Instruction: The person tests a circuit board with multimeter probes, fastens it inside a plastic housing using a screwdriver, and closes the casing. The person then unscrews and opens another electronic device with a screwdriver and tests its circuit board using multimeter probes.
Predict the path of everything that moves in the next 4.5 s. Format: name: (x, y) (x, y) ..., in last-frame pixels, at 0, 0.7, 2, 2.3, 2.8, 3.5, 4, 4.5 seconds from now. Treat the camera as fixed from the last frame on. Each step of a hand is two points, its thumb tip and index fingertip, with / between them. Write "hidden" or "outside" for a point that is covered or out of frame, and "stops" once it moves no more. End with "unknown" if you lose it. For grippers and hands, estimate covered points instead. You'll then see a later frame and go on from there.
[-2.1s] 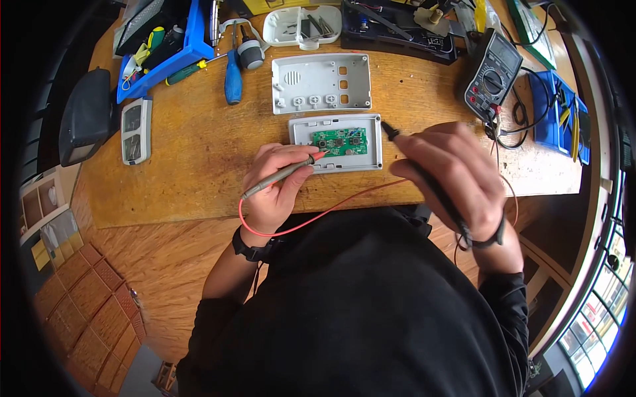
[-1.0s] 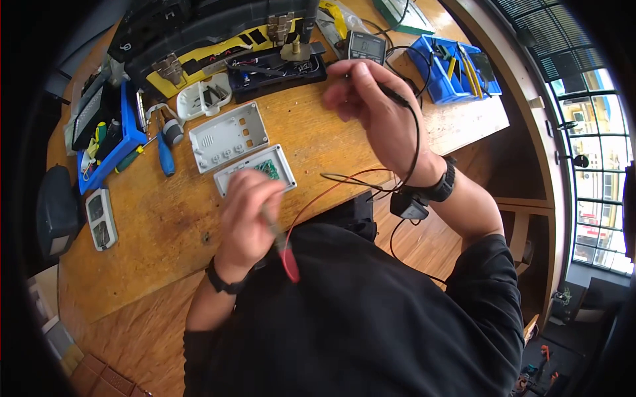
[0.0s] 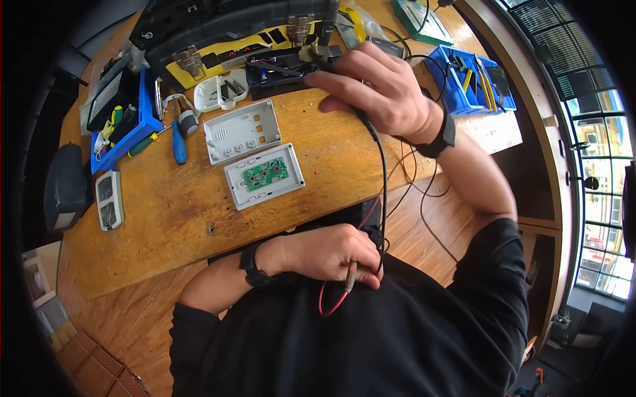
red multimeter probe with grey grip: (352, 273) (336, 276) (235, 211) (235, 210) (235, 211) (242, 202) stops
black multimeter probe: (350, 99) (291, 152) (301, 179) (301, 179) (308, 178) (306, 174) stops
left hand: (372, 293)/(373, 284) (337, 270)/(347, 247) (256, 198)/(248, 192) (256, 197)/(247, 189) (254, 197)/(247, 191) (261, 187)/(255, 181) stops
right hand: (320, 108)/(313, 82) (281, 144)/(267, 153) (277, 184)/(281, 176) (277, 185)/(281, 177) (285, 182)/(290, 176) (285, 176)/(289, 171) stops

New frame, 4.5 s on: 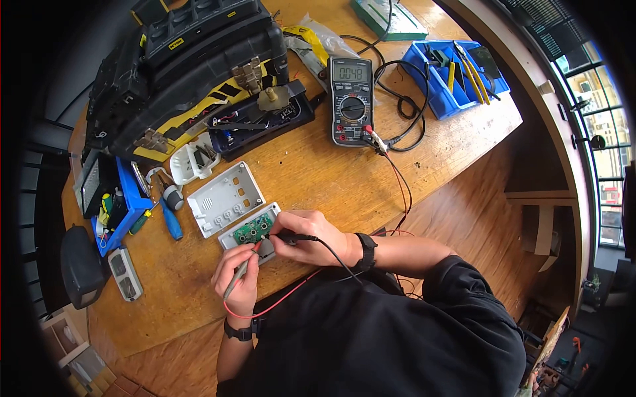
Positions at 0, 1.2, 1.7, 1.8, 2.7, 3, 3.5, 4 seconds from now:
black multimeter probe: (293, 236) (363, 114) (267, 245) (270, 247) (297, 235) (297, 239) stops
right hand: (275, 244)/(278, 235) (352, 109)/(350, 92) (274, 232)/(269, 222) (275, 236)/(276, 231) (275, 244)/(278, 235) (276, 247)/(277, 239) (275, 251)/(271, 244) (275, 253)/(271, 246)

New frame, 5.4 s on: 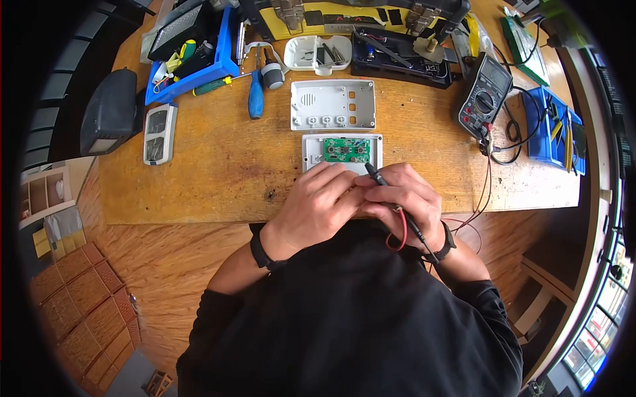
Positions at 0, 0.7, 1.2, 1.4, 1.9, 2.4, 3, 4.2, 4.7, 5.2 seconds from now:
red multimeter probe with grey grip: (383, 200) (441, 138) stops
black multimeter probe: (390, 194) (429, 125) stops
green circuit board: (346, 150) (349, 150) (345, 167) (337, 169) (293, 158) (273, 162) (300, 161) (340, 158) (337, 136) (277, 115)
grey housing back plate: (342, 156) (342, 156) (342, 156) (342, 156) (338, 165) (338, 169) (339, 160) stops
left hand: (360, 205)/(360, 190) (344, 186)/(341, 154) (327, 189)/(329, 174) (319, 186)/(320, 174) (270, 169)/(273, 162) (250, 179)/(250, 167) (276, 170)/(274, 158) (319, 169)/(323, 142) (324, 152)/(326, 120) (254, 135)/(287, 116)
right hand: (362, 211)/(368, 188) (436, 147)/(422, 123) (394, 193)/(386, 169) (414, 180)/(405, 159) (363, 198)/(363, 153) (358, 176)/(368, 171) (356, 154)/(382, 164) (350, 172)/(361, 167) (374, 135)/(367, 132) (363, 98)/(358, 86)

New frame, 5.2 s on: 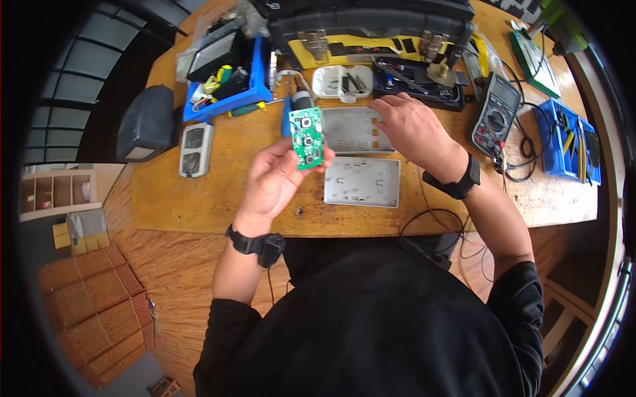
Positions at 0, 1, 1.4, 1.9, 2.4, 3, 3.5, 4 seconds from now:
green circuit board: (307, 138) (324, 192) (301, 157) (341, 154) (358, 150) (378, 179) (380, 191) (388, 185)
grey housing back plate: (362, 182) (331, 190) (295, 174) stops
grey housing front cover with three square holes: (358, 130) (375, 141) (362, 158) (367, 170) (369, 172) stops
left hand: (287, 154)/(316, 139) (322, 207)/(324, 181) (295, 174)/(302, 160) (326, 166)/(343, 158) (352, 170)/(347, 149) (361, 180)/(382, 164) (356, 177)/(366, 173) (351, 176)/(371, 166)
right hand: (384, 124)/(378, 113) (393, 159)/(397, 151) (377, 185)/(373, 164) (401, 207)/(394, 201) (402, 210)/(396, 201) (383, 181)/(386, 178) (388, 189)/(391, 176) (396, 195)/(402, 182)

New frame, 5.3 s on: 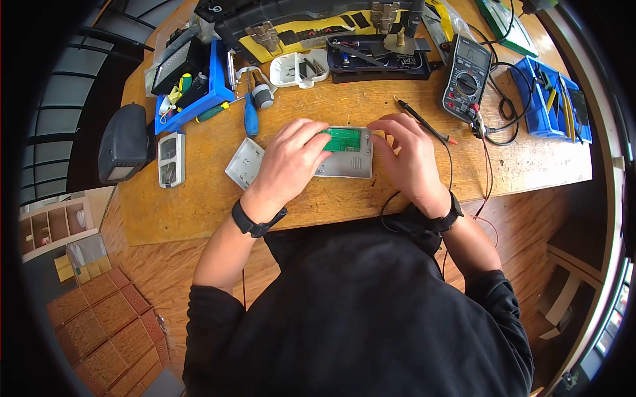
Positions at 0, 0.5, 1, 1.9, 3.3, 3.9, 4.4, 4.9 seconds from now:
green circuit board: (340, 140) (339, 142) (335, 146) (272, 174) (342, 221) (342, 220) (342, 220) (329, 220)
grey housing front cover with three square holes: (334, 153) (334, 153) (333, 155) (325, 166) stops
grey three-button strip: (334, 137) (334, 137) (334, 137) (334, 137) (316, 176) (317, 174) (315, 172) (320, 178)
left hand: (327, 155)/(327, 139) (325, 154)/(328, 139) (311, 164)/(313, 151) (250, 189)/(247, 184) (320, 218)/(316, 215) (322, 218)/(317, 214) (322, 218)/(317, 215) (307, 216)/(303, 212)
right hand: (374, 138)/(374, 126) (359, 150)/(359, 135) (357, 162)/(348, 140) (352, 166)/(348, 149) (327, 186)/(333, 177) (318, 178)/(333, 170) (322, 176)/(335, 167) (333, 164)/(338, 156)

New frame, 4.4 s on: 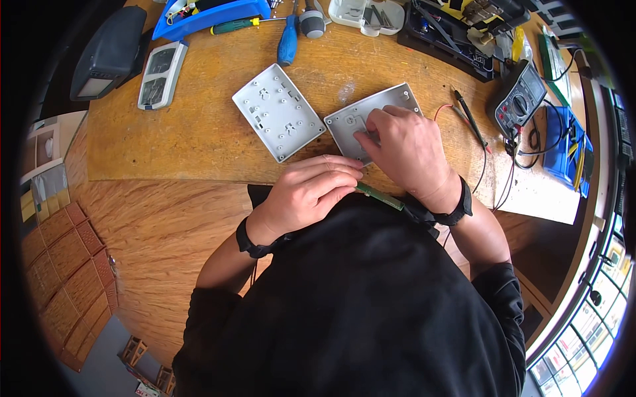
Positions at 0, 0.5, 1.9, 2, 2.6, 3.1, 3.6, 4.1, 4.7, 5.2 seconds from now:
green circuit board: (379, 196) (375, 194) (388, 148) (382, 145) (355, 136) stops
left hand: (352, 186)/(351, 182) (343, 182)/(347, 176) (358, 124)/(362, 116) (353, 124)/(357, 115) (323, 132)/(324, 124) (341, 153)/(343, 138) (342, 156)/(343, 138) (344, 156)/(343, 139) (347, 162)/(343, 140) (352, 171)/(357, 136)
right hand: (361, 137)/(379, 132) (396, 130)/(402, 123) (395, 140)/(373, 140) (389, 137)/(373, 135) (366, 133)/(368, 115) (367, 134)/(376, 131) stops

